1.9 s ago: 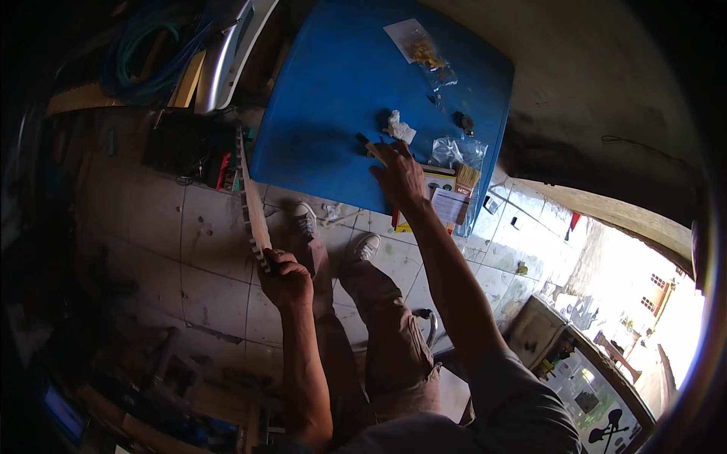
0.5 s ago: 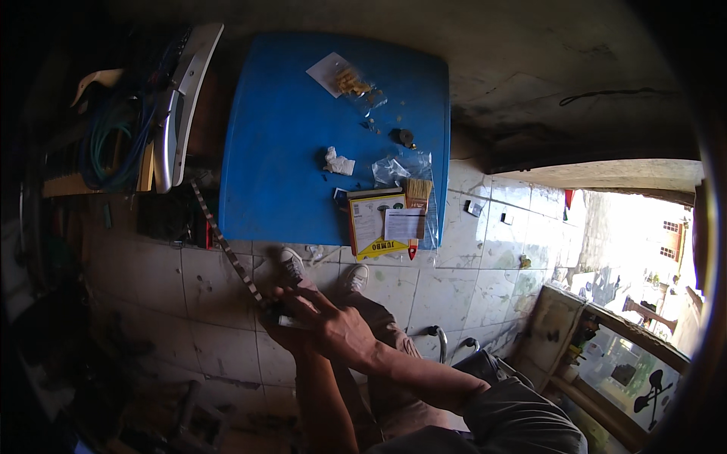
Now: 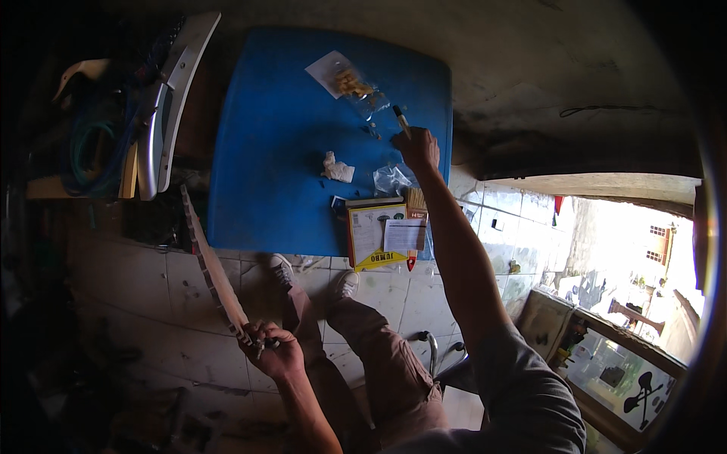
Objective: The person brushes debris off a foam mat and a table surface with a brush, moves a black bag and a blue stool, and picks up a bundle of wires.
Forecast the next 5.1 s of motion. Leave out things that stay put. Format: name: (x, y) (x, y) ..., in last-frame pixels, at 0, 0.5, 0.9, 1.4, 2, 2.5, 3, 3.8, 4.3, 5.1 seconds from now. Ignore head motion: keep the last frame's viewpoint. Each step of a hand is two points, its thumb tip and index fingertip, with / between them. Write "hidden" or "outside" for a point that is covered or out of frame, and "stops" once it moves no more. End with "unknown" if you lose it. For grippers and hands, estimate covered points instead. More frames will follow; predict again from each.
dark interlocking foam mat: (214, 270) (209, 279) (210, 286) (210, 285) (210, 279) (214, 276) (213, 282) (215, 278) (214, 282) (212, 302)
white marker with black cap: (402, 120) (389, 113) (364, 109) (353, 116) (344, 124) (343, 129) (307, 150) (262, 328) (324, 169) (314, 224)
left hand: (242, 333)/(245, 326) (236, 342)/(239, 332) (235, 347)/(238, 336) (237, 342)/(237, 332) (236, 341)/(238, 330) (242, 340)/(242, 329) (236, 341)/(236, 327) (247, 333)/(248, 325) (237, 334)/(237, 326) (241, 347)/(243, 340)
right hand: (397, 137)/(406, 139) (390, 129)/(396, 127) (364, 129)/(371, 126) (364, 135)/(369, 129) (364, 135)/(362, 130) (363, 139)/(360, 133) (321, 175)/(325, 167) (284, 341)/(281, 325) (325, 183)/(330, 172) (280, 315)/(280, 306)

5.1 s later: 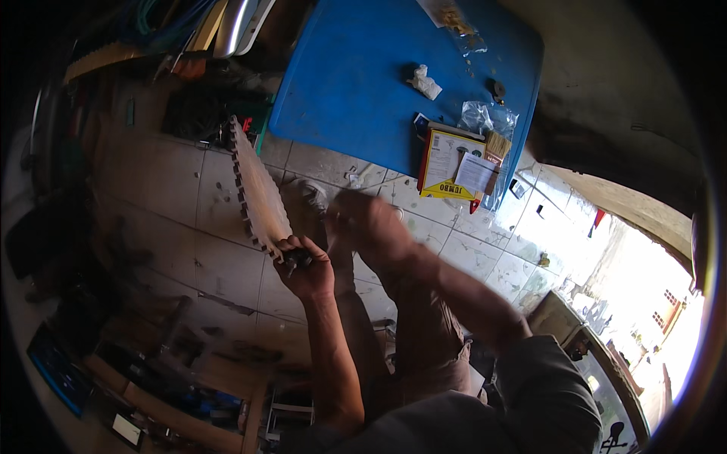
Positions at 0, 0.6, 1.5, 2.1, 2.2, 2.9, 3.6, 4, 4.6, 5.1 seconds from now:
dark interlocking foam mat: (258, 193) (246, 209) (229, 245) (233, 402) (247, 417) (278, 448) (229, 408) (207, 385) (221, 389) (284, 425)
white marker with black cap: (381, 145) (365, 176) (331, 177) (267, 424) (241, 433) (233, 450) hidden hidden hidden (258, 435)
bunch of small metal parts: (295, 259) (278, 267) (270, 278) (276, 406) (287, 417) (317, 444) (357, 414) (363, 399) hidden hidden
left hand: (276, 250)/(282, 242) (263, 258)/(263, 250) (262, 278)/(262, 276) (269, 406)/(266, 407) (278, 416)/(274, 418) (310, 446)/(307, 444) (363, 415)/(358, 416) (369, 400)/(363, 400) (372, 393)/(371, 387) (355, 404)/(354, 395)
right hand: (338, 217)/(341, 208) (362, 185)/(367, 189) (336, 190)/(340, 188) (269, 426)/(261, 421) (252, 437)/(252, 423) (247, 448)/(247, 443) (210, 425)/(208, 415) (191, 422)/(184, 415) (202, 425)/(199, 421) (262, 434)/(260, 432)

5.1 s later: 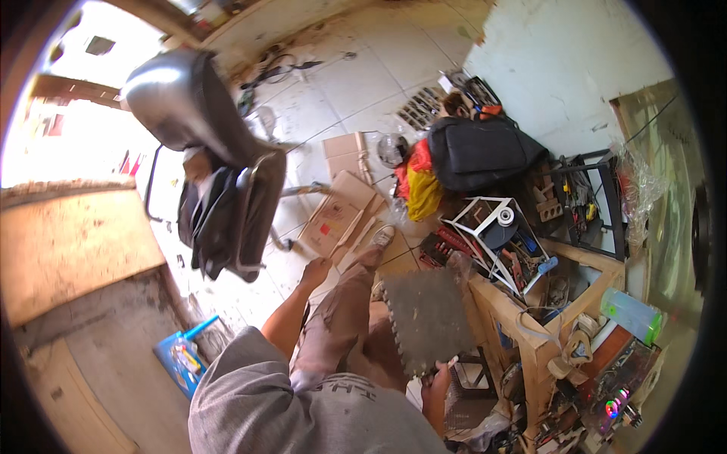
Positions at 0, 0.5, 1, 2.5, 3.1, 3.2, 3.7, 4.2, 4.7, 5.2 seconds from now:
dark interlocking foam mat: (428, 321) (386, 310) (272, 344) (229, 397) (233, 398) (232, 394) (239, 391) stops
white marker with black cap: (450, 363) (437, 322) (276, 335) (177, 345) (194, 342) (190, 336) (158, 340) (164, 360) (161, 377) (177, 394)
wide paintbrush with red-tipped handle: hidden hidden (178, 356) (178, 356) (183, 355) (181, 351) (171, 359) (169, 369) (179, 381) (188, 392)
left hand: (328, 262)/(326, 264) (279, 346)/(280, 344) (256, 387)/(262, 386) (234, 421)/(237, 412) (231, 410)/(237, 400) (231, 407)/(237, 398) (240, 402)/(247, 398) stops
right hand: (439, 363)/(438, 363) (422, 332)/(430, 336) (279, 344)/(284, 346) (181, 350)/(183, 345) (197, 347)/(197, 341) (195, 343)/(196, 338) (165, 347)/(167, 343) (166, 361)/(165, 360) (169, 381)/(168, 379) (179, 394)/(178, 393)

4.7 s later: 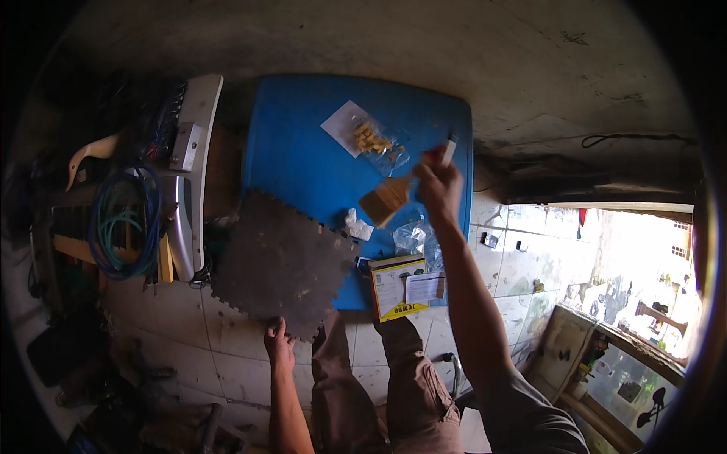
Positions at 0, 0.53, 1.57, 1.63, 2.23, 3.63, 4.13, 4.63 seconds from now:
white marker with black cap: (449, 149) (354, 98) (538, 224) (548, 236) (552, 336) (537, 339) (528, 342) (534, 345)
wide paintbrush with red-tipped handle: (394, 193) (335, 127) (483, 216) (493, 227) (524, 316) (514, 323) (503, 329) (507, 330)
white square of paper: (345, 126) (345, 126) (345, 126) (345, 126) (407, 138) hidden hidden hidden
left hand: (281, 320)/(279, 317) (280, 323)/(278, 321) (323, 200)/(299, 181) (333, 175)/(306, 153) (403, 144)/(390, 142) (476, 240)/(465, 217) (394, 176)/(394, 162) (389, 165)/(387, 163)
right hand: (421, 167)/(424, 157) (351, 109)/(356, 101) (504, 205)/(504, 204) (524, 235)/(523, 237) (538, 332)/(536, 336) (524, 334)/(523, 340) (513, 341)/(513, 345) (517, 342)/(517, 347)

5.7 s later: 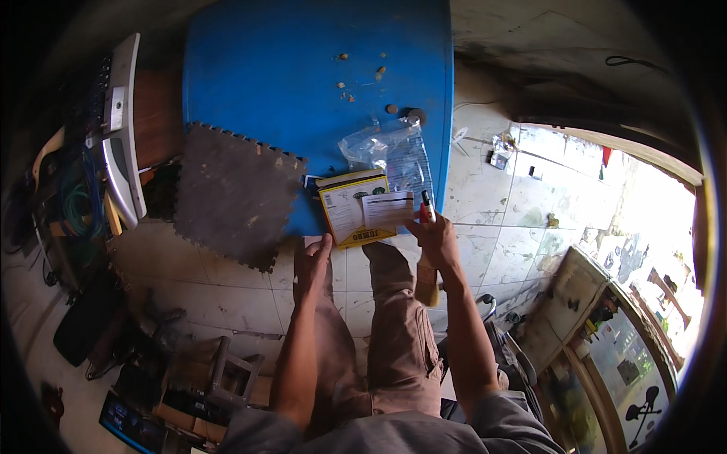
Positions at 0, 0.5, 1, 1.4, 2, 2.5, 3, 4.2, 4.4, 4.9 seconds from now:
white marker with black cap: (427, 203) (419, 214) (444, 212) (436, 197) (456, 217) (542, 237) (379, 235) (390, 135) (443, 156) (399, 91)
wide paintbrush with red-tipped handle: (427, 267) (426, 278) (428, 272) (439, 274) (437, 271) (499, 270) (336, 228) (371, 129) (415, 148) (422, 113)
yellow and white cardboard box: (356, 209) (357, 210) (354, 218) (306, 255) (281, 255) (265, 253) (247, 251) (247, 250) (250, 249) (255, 256)
white printed leaflet: (389, 209) (379, 228) (355, 237) (311, 279) (289, 275) (272, 278) (254, 275) (254, 275) (257, 276) (257, 282)
large clear plastic bag: (391, 158) (391, 158) (391, 158) (387, 174) (400, 183) (514, 207) (467, 148) (467, 148) (467, 148) hidden
left hand: (328, 235)/(330, 250) (342, 239)/(345, 247) (351, 249)/(352, 244) (310, 290)/(311, 285) (286, 288)/(291, 283) (270, 290)/(276, 281) (253, 290)/(259, 282) (251, 289)/(256, 277) (253, 290)/(258, 278) (261, 295)/(261, 285)
right hand: (410, 222)/(419, 222) (409, 232)/(414, 234) (425, 219)/(431, 224) (422, 215)/(442, 219) (432, 230)/(436, 232) (523, 235)/(518, 244) (353, 231)/(353, 217) (391, 140)/(401, 131) (441, 154)/(447, 150) (407, 109)/(420, 98)

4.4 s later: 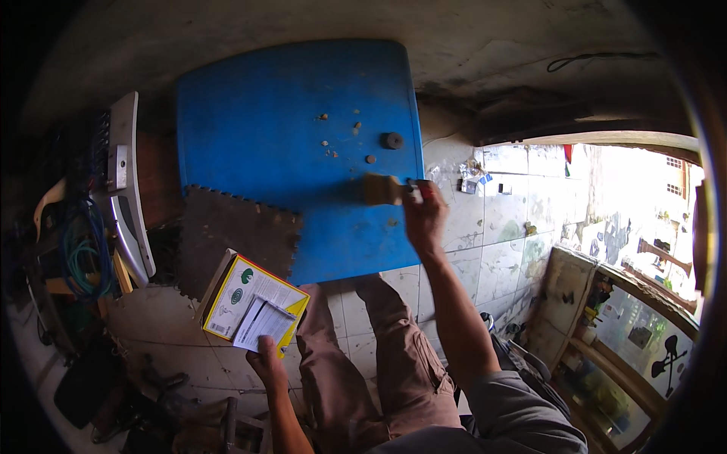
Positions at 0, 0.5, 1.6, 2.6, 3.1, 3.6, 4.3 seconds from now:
white marker with black cap: (413, 192) (367, 142) (171, 95) (285, 34) (288, 76) (434, 52) (332, 136)
wide paintbrush with red-tipped handle: (389, 190) (389, 159) (217, 142) (269, 56) (259, 88) (414, 63) (318, 133)
yellow and white cardboard box: (254, 302) (259, 308) (252, 322) (234, 319) (239, 314) (255, 317) (250, 316)
white printed leaflet: (265, 325) (267, 331) (262, 345) (243, 343) (248, 341) (268, 350) (260, 347)
left hand: (263, 338)/(266, 328) (272, 342)/(268, 335) (264, 356)/(265, 347) (235, 358)/(236, 336) (245, 355)/(239, 332) (267, 366)/(248, 336) (261, 366)/(240, 336)
right hand: (411, 191)/(416, 187) (376, 157)/(385, 145) (183, 123)/(199, 117) (275, 43)/(287, 45) (289, 80)/(295, 73) (429, 67)/(430, 64) (347, 139)/(346, 128)

